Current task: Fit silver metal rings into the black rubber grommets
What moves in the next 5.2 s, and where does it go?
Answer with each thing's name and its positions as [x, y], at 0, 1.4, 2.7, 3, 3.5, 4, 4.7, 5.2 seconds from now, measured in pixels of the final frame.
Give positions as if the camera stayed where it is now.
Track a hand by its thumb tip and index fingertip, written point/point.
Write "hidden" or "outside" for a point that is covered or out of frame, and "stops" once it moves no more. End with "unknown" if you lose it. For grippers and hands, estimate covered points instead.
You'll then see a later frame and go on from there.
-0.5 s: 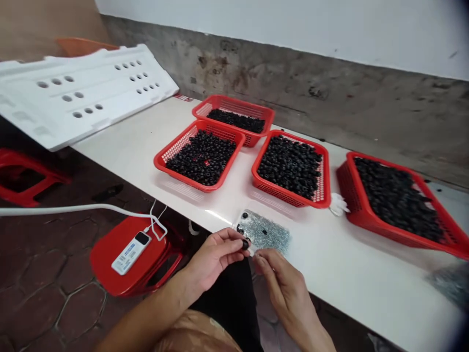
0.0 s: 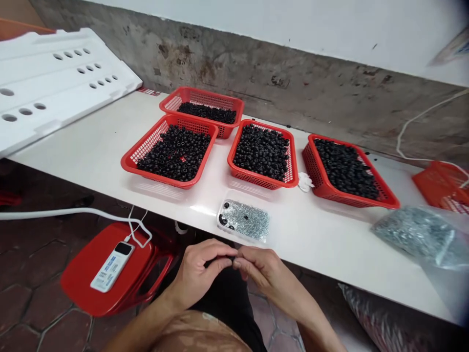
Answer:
black rubber grommet: [234, 260] [251, 218] [256, 214] [256, 214] [256, 222] [260, 217] stops
left hand: [231, 260]/[240, 256] [254, 212]/[254, 218] [257, 212]/[252, 207] [257, 213]/[252, 207] [260, 213]/[258, 221] [263, 218]/[257, 218] [265, 224]/[257, 215] [264, 219]/[257, 216]
right hand: [234, 259]/[243, 278] [253, 215]/[249, 214] [257, 223]/[257, 207] [261, 220]/[255, 210] [266, 219]/[257, 214] [265, 221]/[255, 214] [266, 223]/[259, 222] [268, 220]/[260, 218]

